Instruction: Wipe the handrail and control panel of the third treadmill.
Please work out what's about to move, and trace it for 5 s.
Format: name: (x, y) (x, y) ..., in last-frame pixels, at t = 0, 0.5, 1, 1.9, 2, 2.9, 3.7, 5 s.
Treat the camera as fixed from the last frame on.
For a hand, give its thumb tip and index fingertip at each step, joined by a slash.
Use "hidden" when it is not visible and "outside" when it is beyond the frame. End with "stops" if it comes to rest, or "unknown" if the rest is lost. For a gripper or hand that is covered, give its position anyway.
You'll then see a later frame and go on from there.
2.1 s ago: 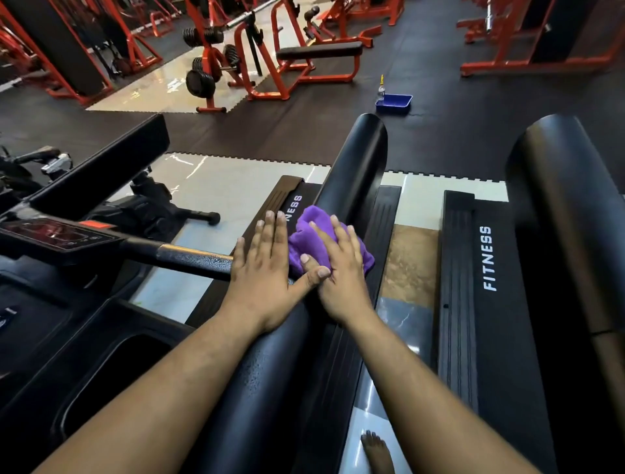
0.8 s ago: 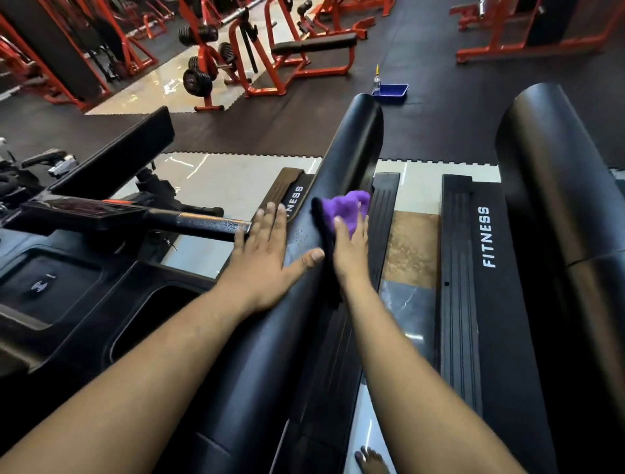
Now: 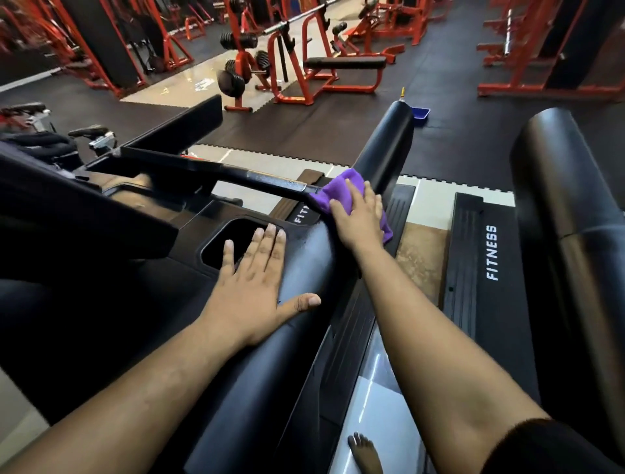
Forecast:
purple microfiber cloth: (348, 198) (316, 237) (264, 293) (267, 262) (284, 243) (278, 234) (250, 217) (246, 217)
left hand: (315, 296)/(278, 229) (257, 353)/(223, 263) (194, 374)/(160, 285) (215, 324)/(179, 252) (210, 324)/(180, 253) (218, 317)/(180, 254) (219, 313)/(178, 253) (233, 301)/(184, 249)
right hand: (333, 203)/(347, 183) (296, 246)/(310, 218) (231, 315)/(239, 270) (241, 288)/(240, 244) (266, 269)/(272, 237) (249, 260)/(259, 244) (218, 259)/(222, 226) (213, 247)/(206, 208)

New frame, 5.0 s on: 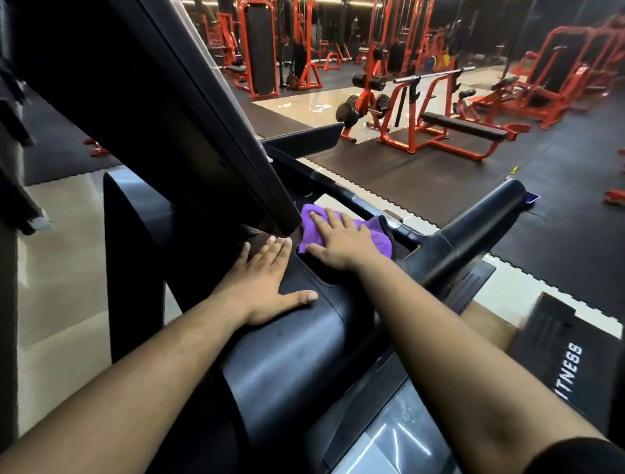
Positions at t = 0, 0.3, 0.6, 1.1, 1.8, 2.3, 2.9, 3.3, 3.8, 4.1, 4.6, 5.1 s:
purple microfiber cloth: (342, 232) (320, 223) (337, 232) (359, 240) (420, 233) (365, 212) (366, 206) (369, 212) (405, 208) (441, 224) (470, 208) (487, 199)
left hand: (315, 295)/(288, 238) (316, 292)/(285, 235) (314, 290)/(285, 236) (326, 294)/(306, 234) (391, 266)/(356, 223) (393, 247)/(352, 209) (396, 247)/(355, 209) (397, 246)/(355, 209) (398, 246)/(355, 211) (434, 258)/(394, 213) (462, 249)/(420, 210) (481, 243)/(439, 204)
right hand: (307, 246)/(313, 212) (316, 234)/(319, 209) (338, 246)/(339, 222) (357, 253)/(365, 243) (393, 237)/(408, 222) (369, 224)/(372, 201) (359, 220)/(362, 188) (367, 225)/(372, 196) (391, 216)/(392, 194) (431, 226)/(438, 237) (449, 204)/(465, 210) (468, 202)/(465, 203)

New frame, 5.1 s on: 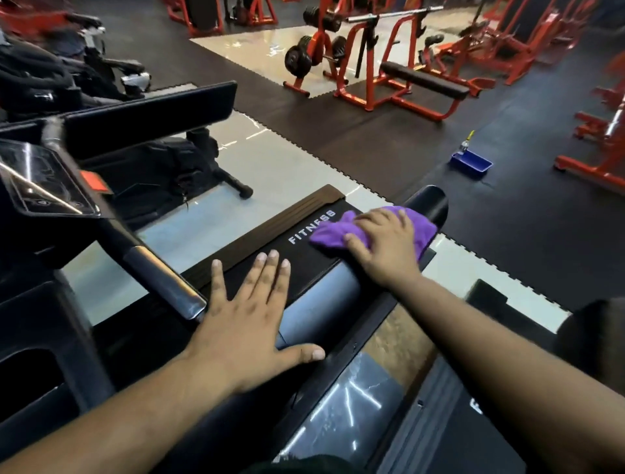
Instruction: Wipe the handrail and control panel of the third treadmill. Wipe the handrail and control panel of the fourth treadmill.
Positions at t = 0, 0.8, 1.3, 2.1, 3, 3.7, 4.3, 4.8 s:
purple microfiber cloth: (376, 232) (424, 165) (429, 132) (390, 112) (338, 115) (295, 112) (401, 205) (388, 212)
left hand: (325, 347)/(282, 258) (448, 179)/(402, 181) (429, 128)/(426, 133) (384, 98)/(381, 103) (328, 104)/(316, 108) (304, 113)/(302, 115) (420, 182)/(415, 198) (405, 195)/(403, 226)
right hand: (345, 239)/(350, 233) (431, 163)/(432, 163) (439, 132)/(443, 119) (397, 101)/(391, 99) (337, 87)/(327, 93) (276, 96)/(265, 108) (400, 204)/(373, 220) (395, 202)/(373, 227)

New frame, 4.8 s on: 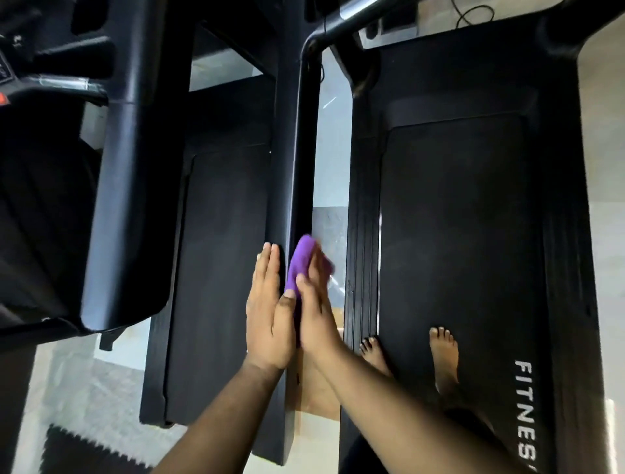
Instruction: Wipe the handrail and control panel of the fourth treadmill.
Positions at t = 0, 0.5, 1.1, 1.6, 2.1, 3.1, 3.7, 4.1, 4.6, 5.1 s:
purple microfiber cloth: (303, 266) (311, 255) (313, 249) (312, 216) (309, 152) (320, 100) (300, 142) (299, 153) (289, 224) (285, 326)
left hand: (285, 284)/(273, 248) (283, 283)/(273, 248) (282, 286)/(274, 247) (286, 212)/(280, 184) (308, 155)/(284, 135) (305, 155)/(281, 136) (296, 154)/(276, 141) (268, 214)/(251, 201) (263, 276)/(249, 251) (286, 389)/(271, 330)
right hand: (296, 273)/(311, 242) (293, 270)/(305, 236) (307, 235)/(309, 229) (291, 227)/(309, 199) (300, 141)/(311, 125) (307, 70)/(313, 93) (279, 141)/(302, 105) (275, 151)/(271, 115) (279, 224)/(295, 181) (267, 330)/(302, 271)

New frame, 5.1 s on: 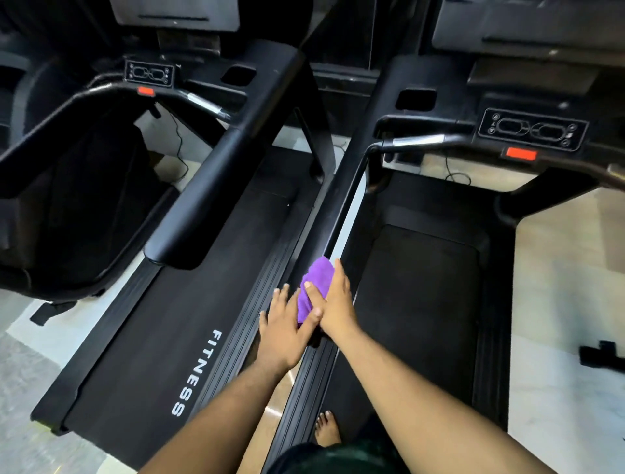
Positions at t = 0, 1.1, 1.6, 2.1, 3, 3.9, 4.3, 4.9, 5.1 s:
purple microfiber cloth: (315, 285) (427, 196) (420, 138) (418, 147) (419, 149) (430, 136) (422, 140) (420, 103) (418, 97)
left hand: (318, 308)/(303, 288) (411, 177)/(398, 180) (413, 132)/(402, 122) (387, 138)/(379, 128) (388, 138)/(380, 124) (398, 129)/(385, 133) (412, 125)/(399, 129) (396, 100)/(380, 93) (396, 94)/(379, 89)
right hand: (307, 281)/(336, 257) (432, 185)/(448, 166) (429, 132)/(442, 110) (398, 159)/(403, 143) (403, 169)/(408, 148) (407, 143)/(414, 131) (422, 126)/(432, 128) (403, 100)/(410, 82) (400, 97)/(399, 78)

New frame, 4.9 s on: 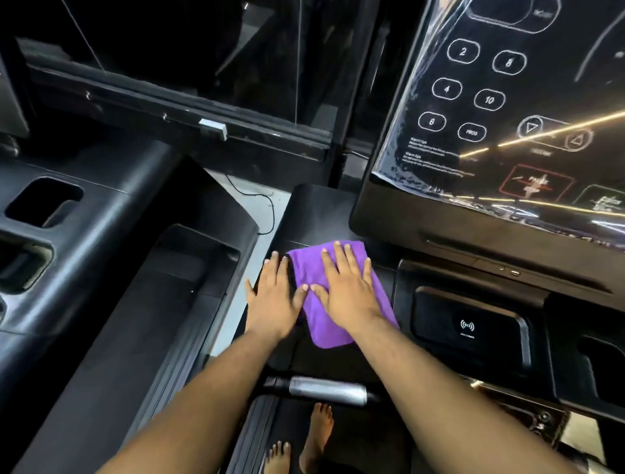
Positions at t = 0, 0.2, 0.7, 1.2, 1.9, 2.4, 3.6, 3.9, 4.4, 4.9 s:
purple microfiber cloth: (338, 291) (335, 281) (341, 265) (341, 266) (337, 279) (341, 300) (337, 336) (375, 416) outside outside
left hand: (303, 283)/(281, 257) (301, 281)/(280, 254) (308, 285)/(284, 253) (310, 285)/(287, 254) (303, 284)/(285, 254) (303, 287)/(286, 256) (330, 350)/(335, 344) (359, 412)/(375, 371) outside outside
right hand: (312, 284)/(325, 249) (309, 277)/(308, 241) (325, 260)/(318, 234) (313, 277)/(320, 228) (320, 283)/(317, 270) (310, 293)/(328, 306) (312, 390)/(316, 349) (433, 393)/(416, 381) outside outside

